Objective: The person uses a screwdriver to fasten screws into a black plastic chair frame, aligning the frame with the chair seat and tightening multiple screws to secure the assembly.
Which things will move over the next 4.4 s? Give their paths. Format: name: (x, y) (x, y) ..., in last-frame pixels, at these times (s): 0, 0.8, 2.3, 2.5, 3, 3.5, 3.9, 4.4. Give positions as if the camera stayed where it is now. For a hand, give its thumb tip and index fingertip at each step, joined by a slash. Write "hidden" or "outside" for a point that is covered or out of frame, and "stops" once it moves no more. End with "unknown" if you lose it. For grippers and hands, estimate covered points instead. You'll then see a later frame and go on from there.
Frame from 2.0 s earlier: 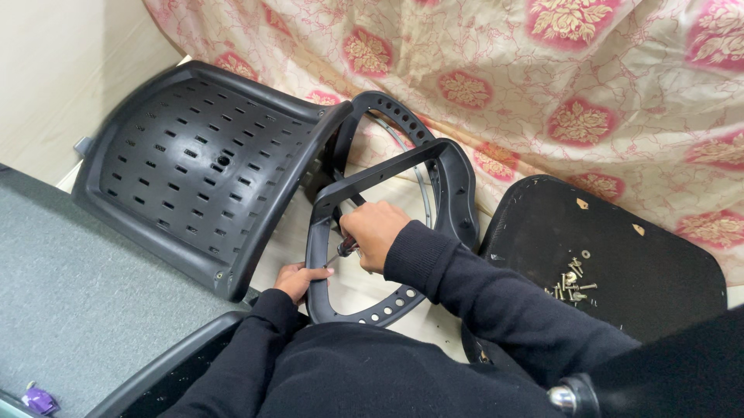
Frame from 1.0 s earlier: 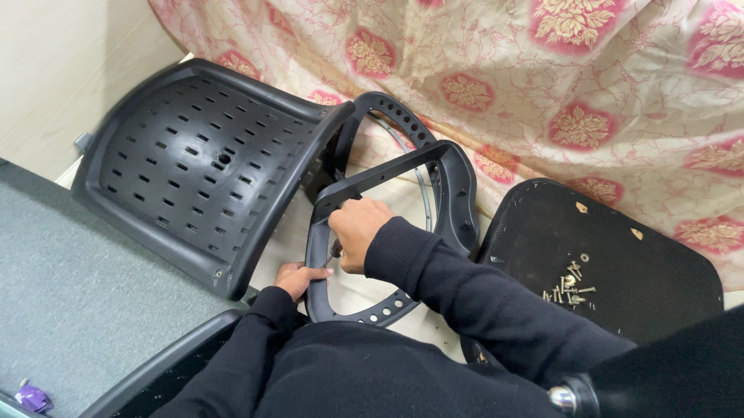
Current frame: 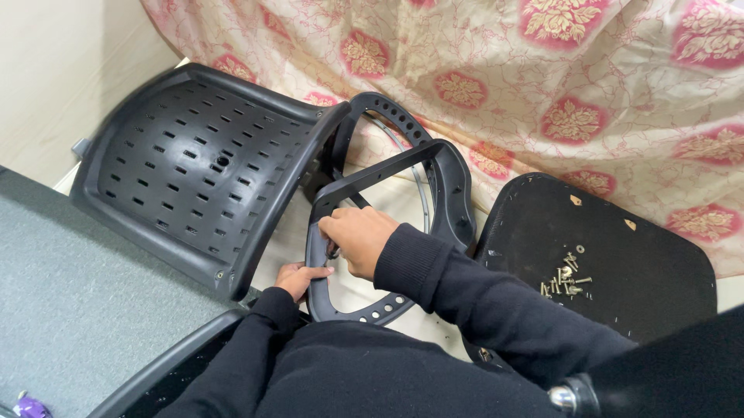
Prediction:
right hand: (348, 251)/(331, 240) (335, 257)/(340, 245) (327, 270)/(324, 248) stops

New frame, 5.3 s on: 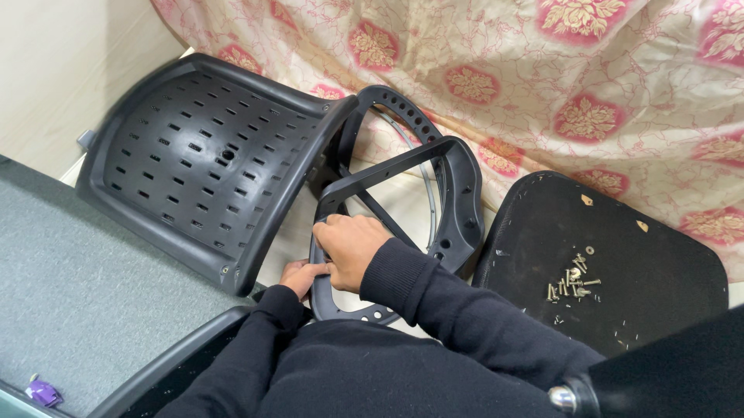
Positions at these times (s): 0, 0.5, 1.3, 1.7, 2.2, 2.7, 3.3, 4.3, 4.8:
screwdriver with red and black handle: hidden hidden hidden hidden (340, 260) (354, 249) (369, 235) (574, 325) (561, 321)
left hand: (327, 266)/(330, 265) (320, 270)/(328, 269) (327, 270)/(327, 270) (326, 271)/(325, 271) (329, 270)/(329, 269) (326, 272)/(326, 271) (338, 290)/(331, 283) (341, 303)/(330, 298) (341, 307)/(335, 302)
right hand: (331, 268)/(331, 248) (325, 267)/(331, 247) (343, 279)/(345, 263) (329, 264)/(353, 259) (361, 264)/(362, 255) (325, 268)/(347, 250) (379, 241)/(389, 233) (529, 326)/(534, 330) (535, 336)/(546, 337)

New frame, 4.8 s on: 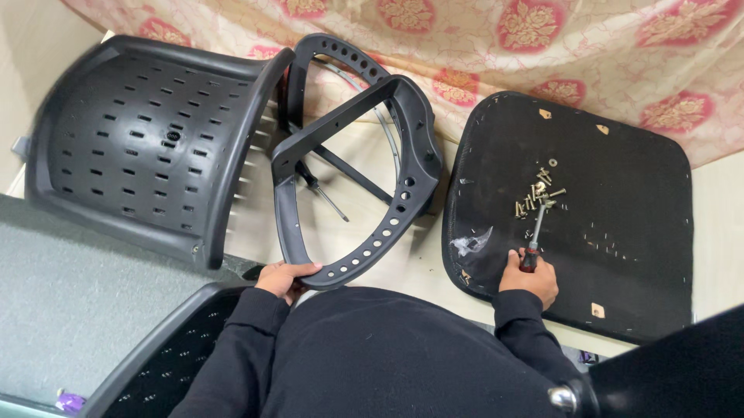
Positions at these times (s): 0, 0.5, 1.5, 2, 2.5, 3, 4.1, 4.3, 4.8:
screwdriver with red and black handle: (536, 236) (531, 231) (364, 179) (310, 235) (304, 236) (310, 240) (307, 247) stops
right hand: (512, 255)/(523, 254) (517, 251)/(526, 253) (359, 214)/(360, 209) (327, 265)/(328, 258) (326, 269)/(325, 256) (329, 270)/(329, 261) (330, 274)/(331, 265) stops

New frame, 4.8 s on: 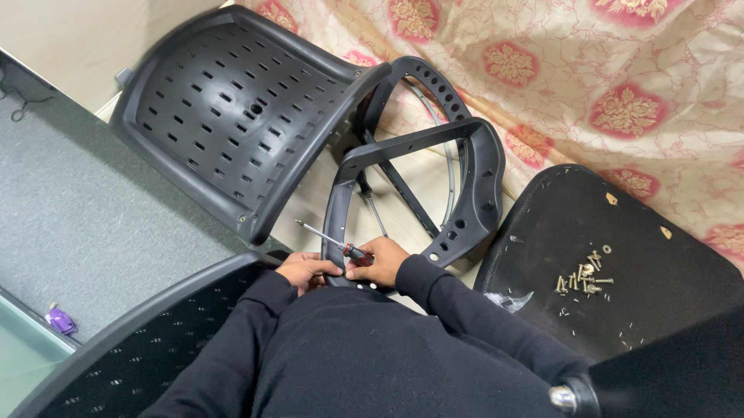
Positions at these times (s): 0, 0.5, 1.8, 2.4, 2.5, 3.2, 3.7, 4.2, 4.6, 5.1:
screwdriver with red and black handle: (338, 244) (340, 241) (325, 244) (324, 240) (324, 241) (327, 241) (322, 251) (325, 252) (325, 252) (326, 245)
right hand: (350, 276)/(353, 270) (353, 274)/(353, 270) (341, 271)/(353, 271) (337, 269)/(345, 267) (336, 269)/(344, 264) (340, 266)/(348, 263) stops

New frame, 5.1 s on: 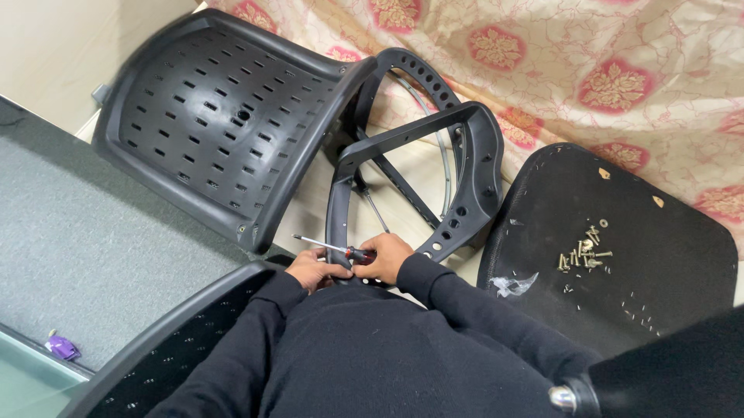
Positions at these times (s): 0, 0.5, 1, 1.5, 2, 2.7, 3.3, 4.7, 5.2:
black plastic chair armrest frame: (414, 193) (408, 190) (402, 186) (397, 184) (391, 183) (399, 182) (399, 185) (415, 211) (417, 210)
screwdriver with red and black handle: (337, 248) (350, 238) (365, 224) (360, 203) (356, 201) (342, 210) (363, 202) (472, 222) (467, 225)
left hand: (346, 273)/(345, 256) (346, 267)/(340, 254) (337, 253)/(335, 252) (330, 248)/(331, 245) (323, 248)/(324, 248) (334, 253)/(335, 251) (332, 258)/(332, 251) (411, 269)/(407, 267) (424, 269)/(407, 272)
right hand: (355, 270)/(362, 263) (363, 260)/(368, 255) (366, 248)/(370, 250) (355, 231)/(358, 237) (349, 227)/(353, 233) (342, 234)/(350, 242) (354, 227)/(360, 235) (452, 234)/(449, 244) (451, 234)/(448, 244)

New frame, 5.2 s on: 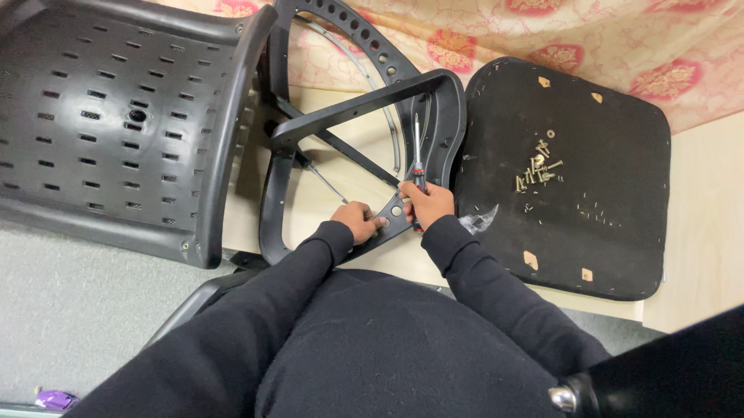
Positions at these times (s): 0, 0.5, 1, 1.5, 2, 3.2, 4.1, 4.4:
black plastic chair armrest frame: (363, 165) (354, 153) (356, 154) (380, 150) (371, 155) stops
screwdriver with red and black handle: (417, 170) (420, 168) (419, 166) (442, 165) (427, 165) (415, 160) stops
left hand: (385, 223)/(370, 229) (384, 207)/(370, 210) (385, 205)/(377, 205) (409, 206)/(398, 202) (396, 208)/(391, 201) (343, 237)/(328, 235) (352, 239)/(332, 237) (352, 237)/(336, 237)
right hand: (403, 184)/(403, 193) (404, 183)/(405, 192) (405, 182)/(405, 192) (424, 180)/(422, 186) (414, 184)/(414, 192) (406, 181)/(407, 189) stops

